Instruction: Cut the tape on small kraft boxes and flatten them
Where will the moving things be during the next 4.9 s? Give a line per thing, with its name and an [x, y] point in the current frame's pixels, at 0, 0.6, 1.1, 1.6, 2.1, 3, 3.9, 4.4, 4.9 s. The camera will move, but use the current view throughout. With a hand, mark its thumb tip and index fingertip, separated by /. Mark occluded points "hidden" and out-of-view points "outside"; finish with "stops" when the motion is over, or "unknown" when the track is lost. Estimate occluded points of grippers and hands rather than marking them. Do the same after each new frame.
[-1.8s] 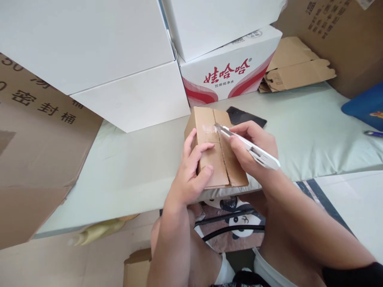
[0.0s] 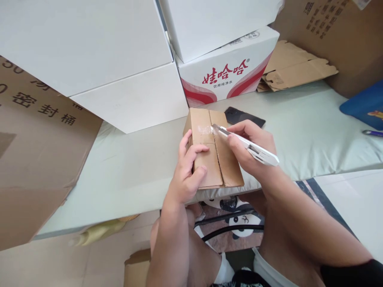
small kraft box with clear tape: [212, 149] [213, 148] [210, 148] [188, 153] [193, 156] [190, 179] [202, 194] [216, 184] [218, 187]
white utility knife: [248, 147] [238, 156] [262, 144] [224, 149] hidden hidden hidden hidden hidden
left hand: [204, 166]/[208, 152] [205, 167]/[210, 154] [198, 164]/[200, 151] [179, 172]/[167, 158] [155, 166]/[152, 154] [165, 153]/[160, 152] [182, 154]/[177, 153] unknown
right hand: [227, 138]/[226, 136] [222, 146]/[219, 148] [242, 130]/[241, 126] [225, 148]/[216, 143] [228, 136]/[225, 133] [227, 144]/[215, 137] [239, 148]/[222, 150] [254, 124]/[242, 136] [252, 124]/[238, 134]

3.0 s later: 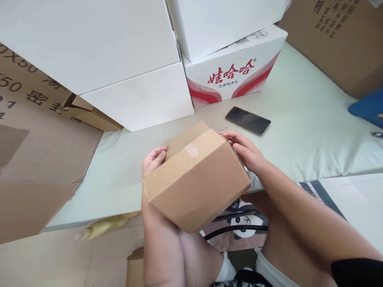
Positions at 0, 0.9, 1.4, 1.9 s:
small kraft box with clear tape: [194, 177] [207, 192] [220, 183] [223, 186]
left hand: [170, 151]/[166, 151] [187, 152]/[182, 152] unknown
right hand: [233, 144]/[221, 136] [245, 147]/[228, 149] [260, 124]/[248, 135] [258, 124]/[243, 133]

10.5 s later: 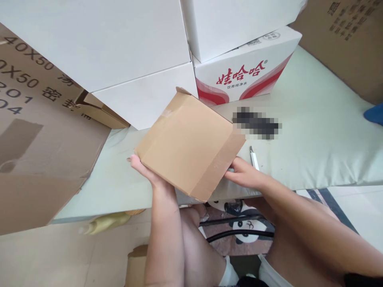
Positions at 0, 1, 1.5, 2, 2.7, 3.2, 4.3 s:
small kraft box with clear tape: [189, 145] [185, 144] [200, 159] [219, 141] [217, 138] [226, 145] [225, 160]
left hand: [131, 153]/[155, 148] [132, 154]/[153, 152] [147, 144]/[155, 155] [168, 137]/[159, 144] [171, 139]/[152, 147] [168, 142]/[168, 148] [192, 152]/[191, 152]
right hand: [218, 173]/[212, 173] [214, 190]/[216, 197] [233, 154]/[231, 136] [250, 142]/[250, 134] [277, 125]/[250, 128] [256, 131]/[252, 129] [248, 141]/[242, 140]

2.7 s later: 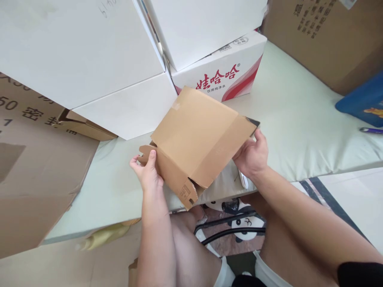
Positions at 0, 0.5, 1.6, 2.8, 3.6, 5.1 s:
small kraft box with clear tape: [197, 143] [208, 149] [200, 166] [199, 165] [197, 166] [162, 137]
left hand: [154, 149]/[137, 158] [152, 152]/[153, 157] [174, 159]/[176, 159] [175, 159]/[177, 157] [175, 159]/[178, 157] [135, 154]/[142, 150]
right hand: [249, 127]/[227, 131] [233, 133]/[231, 131] [225, 145]/[222, 143] [222, 147]/[220, 145] [221, 148]/[219, 145] [220, 155]/[211, 155]

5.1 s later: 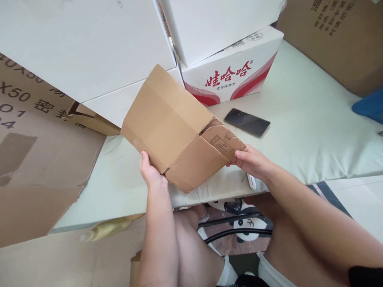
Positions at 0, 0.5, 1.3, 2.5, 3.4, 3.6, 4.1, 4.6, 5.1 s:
small kraft box with clear tape: [178, 132] [183, 128] [171, 133] [340, 41] [297, 73] stops
small kraft box with printed mark: [95, 120] [95, 120] [95, 120] [95, 120] [95, 120] [95, 120] [86, 128] [156, 176] [173, 177]
left hand: [144, 149]/[150, 146] [149, 151]/[154, 144] [140, 147]/[149, 146] [181, 137]/[183, 142] [107, 174]/[110, 179] [102, 180]/[104, 185] [81, 200]/[86, 203] [84, 177]/[98, 171] unknown
right hand: [232, 153]/[220, 154] [214, 171]/[207, 158] [216, 163]/[210, 152] [329, 67]/[321, 74] [139, 156]/[134, 156] [118, 155]/[110, 154] [81, 144]/[91, 144] [183, 194]/[176, 203] [176, 230]/[186, 222]

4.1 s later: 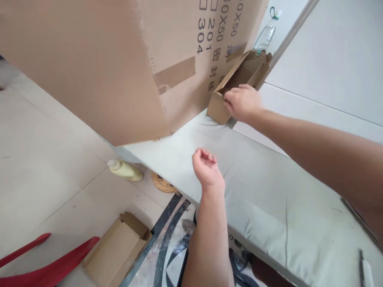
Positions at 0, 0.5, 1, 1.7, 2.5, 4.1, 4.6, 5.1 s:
white utility knife: [366, 271] [366, 271] [366, 271] [366, 271] [347, 244] outside outside outside
small kraft box with printed mark: [232, 92] [304, 204] [340, 231] [338, 227] [310, 219] [355, 230] outside [376, 231]
left hand: [198, 150]/[203, 158] [249, 144]/[251, 147] unknown
right hand: [225, 102]/[227, 108] outside/[369, 280] outside outside [370, 264]/[354, 249] outside outside outside

